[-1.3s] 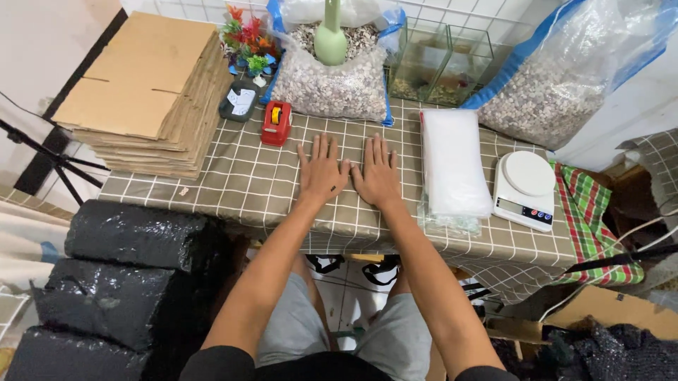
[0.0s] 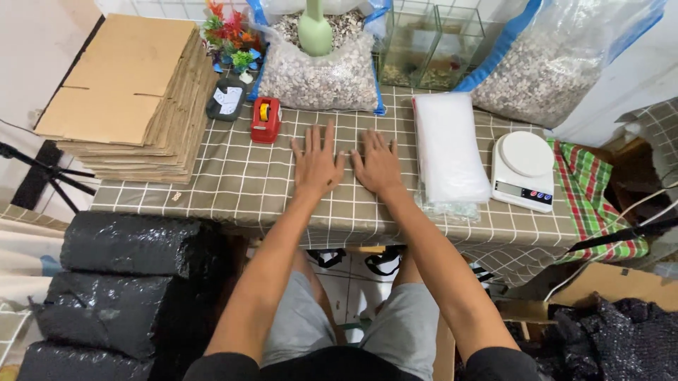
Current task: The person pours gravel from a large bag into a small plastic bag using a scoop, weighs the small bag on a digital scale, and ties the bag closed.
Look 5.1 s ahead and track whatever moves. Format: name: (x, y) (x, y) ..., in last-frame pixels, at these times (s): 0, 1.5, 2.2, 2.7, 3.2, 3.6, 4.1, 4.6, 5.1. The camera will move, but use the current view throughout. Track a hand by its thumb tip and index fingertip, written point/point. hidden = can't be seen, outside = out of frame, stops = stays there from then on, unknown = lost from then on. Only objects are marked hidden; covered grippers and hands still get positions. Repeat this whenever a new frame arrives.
small clear plastic bag: hidden hidden hidden hidden hidden (441, 143) (462, 106) (409, 177) (354, 182)
left hand: (343, 155)/(331, 123) (336, 159)/(333, 122) (383, 147)/(362, 120) (425, 121)/(405, 116) (429, 129)/(397, 105) (378, 159)/(364, 127) (363, 174)/(354, 147) (337, 146)/(357, 134) (295, 174)/(295, 174)
right hand: (349, 152)/(361, 131) (347, 155)/(359, 125) (490, 120)/(489, 114) (478, 116)/(456, 119) (481, 131)/(486, 122) (437, 153)/(437, 149) (492, 108)/(495, 100) (413, 163)/(403, 159) (442, 183)/(423, 194)

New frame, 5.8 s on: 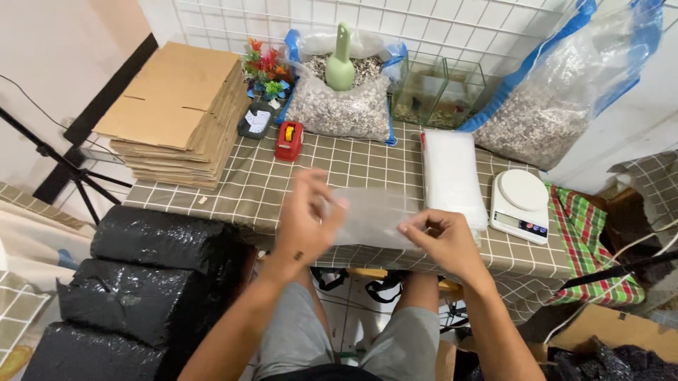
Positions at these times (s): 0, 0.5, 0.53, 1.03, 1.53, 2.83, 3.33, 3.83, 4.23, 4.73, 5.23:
small clear plastic bag: (371, 218) (361, 272) (362, 275) (378, 246) (390, 223) (413, 262) (410, 256) (403, 259) (390, 255) (394, 261) (410, 267)
light green plastic scoop: (340, 66) (340, 66) (340, 66) (340, 66) (340, 66) hidden hidden (317, 81) (325, 89) (322, 87) (327, 82)
left hand: (344, 205)/(325, 175) (371, 228)/(374, 184) (370, 228)/(375, 185) (384, 224)/(366, 172) (365, 224)/(393, 198) unknown
right hand: (398, 229)/(400, 227) (385, 239)/(388, 262) (385, 241)/(390, 264) (382, 225)/(385, 245) (411, 200)/(406, 197) (445, 255)/(435, 262) (441, 249)/(434, 260) (431, 251)/(426, 262) (417, 246)/(408, 252) (417, 250)/(412, 260) (442, 260)/(436, 273)

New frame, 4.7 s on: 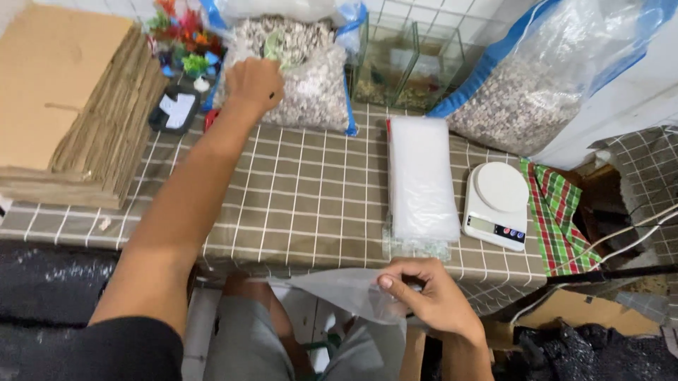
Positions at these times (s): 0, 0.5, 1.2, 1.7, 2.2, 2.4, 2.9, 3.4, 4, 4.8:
small clear plastic bag: (352, 292) (371, 301) (416, 197) (387, 219) (389, 218) (387, 193) (376, 155) (351, 159) (360, 174) (325, 183)
light green plastic scoop: (275, 48) (274, 44) (265, 43) (267, 40) (271, 42) (266, 39) (253, 38) (240, 82) (263, 165) (284, 131)
left hand: (275, 71)/(278, 74) (280, 66)/(280, 76) (266, 68)/(269, 59) (265, 66)/(267, 57) (269, 72)/(272, 62) (260, 72)/(264, 60) (241, 76)/(246, 64) (200, 119)/(213, 108) (208, 191)/(223, 184) (279, 94)/(269, 112)
right hand: (380, 279)/(374, 288) (409, 294)/(402, 306) (475, 194)/(462, 192) (436, 206)/(426, 206) (437, 206)/(429, 198) (440, 179)/(432, 168) (404, 125)/(408, 117) (355, 135)/(353, 123) (350, 136)/(347, 122) (327, 108)/(325, 140)

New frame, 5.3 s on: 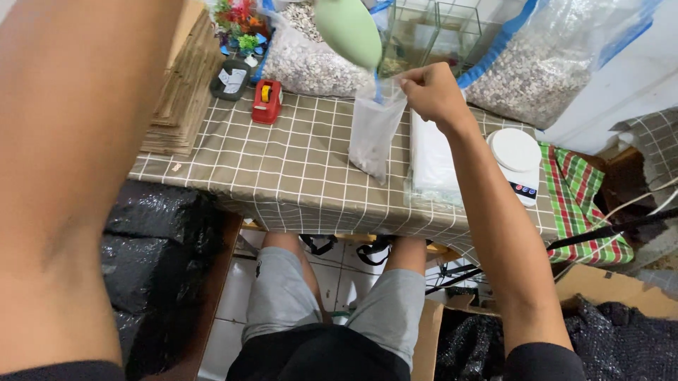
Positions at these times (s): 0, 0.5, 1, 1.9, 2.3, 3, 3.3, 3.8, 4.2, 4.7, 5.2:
small clear plastic bag: (374, 132) (385, 130) (387, 131) (372, 140) (374, 108) (430, 132) (478, 116) (663, 136) outside outside (677, 148)
light green plastic scoop: (315, 19) outside (319, 30) (313, 29) stops
right hand: (404, 82)/(389, 90) (424, 89)/(418, 82) (428, 111)/(427, 92) (384, 137)/(389, 143) (415, 109)/(416, 115) (491, 150)/(591, 61) (473, 135)/(456, 131) (652, 142)/(636, 144) (676, 181)/(663, 195) outside/(669, 190) (674, 154)/(654, 157)

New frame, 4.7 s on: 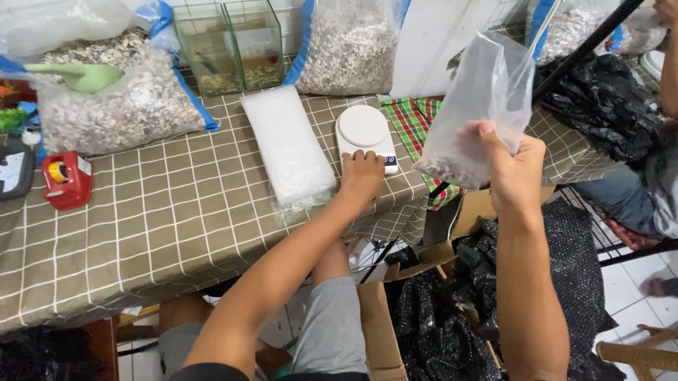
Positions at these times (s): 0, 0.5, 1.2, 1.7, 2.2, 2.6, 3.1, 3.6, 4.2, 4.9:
small clear plastic bag: (479, 111) (456, 89) (387, 65) (367, 74) (365, 85) (365, 85) (364, 85) (313, 44) (172, 113) (70, 42)
left hand: (374, 174)/(375, 162) (233, 172)/(232, 164) (196, 192)/(195, 190) (192, 190)/(190, 190) (189, 192)/(190, 191) (190, 192)/(190, 191) (191, 194)/(191, 191) (191, 177)/(185, 172) (198, 195)/(199, 188) (92, 59)/(109, 74)
right hand: (477, 120)/(469, 126) (458, 94)/(447, 102) (398, 62)/(396, 70) (374, 81)/(377, 74) (373, 94)/(397, 74) (368, 99)/(392, 77) (366, 101)/(389, 77) (324, 44)/(312, 61) (188, 103)/(187, 113) (218, 161)/(207, 177)

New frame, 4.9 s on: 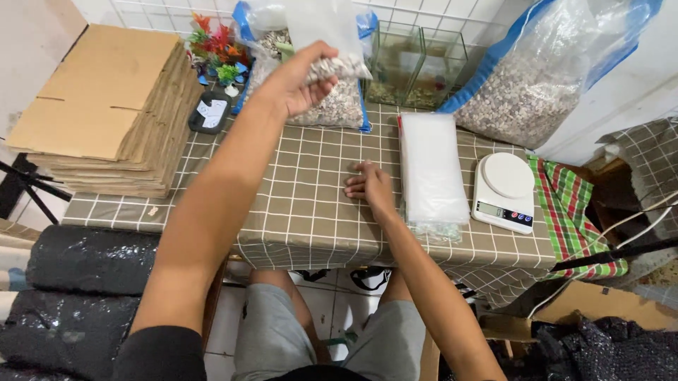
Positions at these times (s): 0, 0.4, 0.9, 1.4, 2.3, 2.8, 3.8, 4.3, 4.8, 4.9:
small clear plastic bag: (326, 37) (325, 27) (319, 21) (309, 14) (347, 153) (366, 154) (451, 249) (486, 187) (540, 149) (546, 145)
left hand: (339, 54)/(339, 68) (324, 16)/(334, 34) outside/(328, 22) outside/(319, 6) (354, 201)/(349, 202) (354, 166)/(348, 138) (473, 205)/(455, 214) (340, 157)/(346, 166) (340, 197)/(339, 202) (341, 197)/(340, 201)
right hand: (368, 160)/(351, 169) (361, 161)/(348, 170) (362, 160)/(349, 169) (363, 160)/(350, 169) (376, 108)/(362, 123) (418, 124)/(400, 134) (468, 239)/(495, 190) (533, 120)/(544, 126) (579, 106)/(589, 102) (580, 105)/(587, 103)

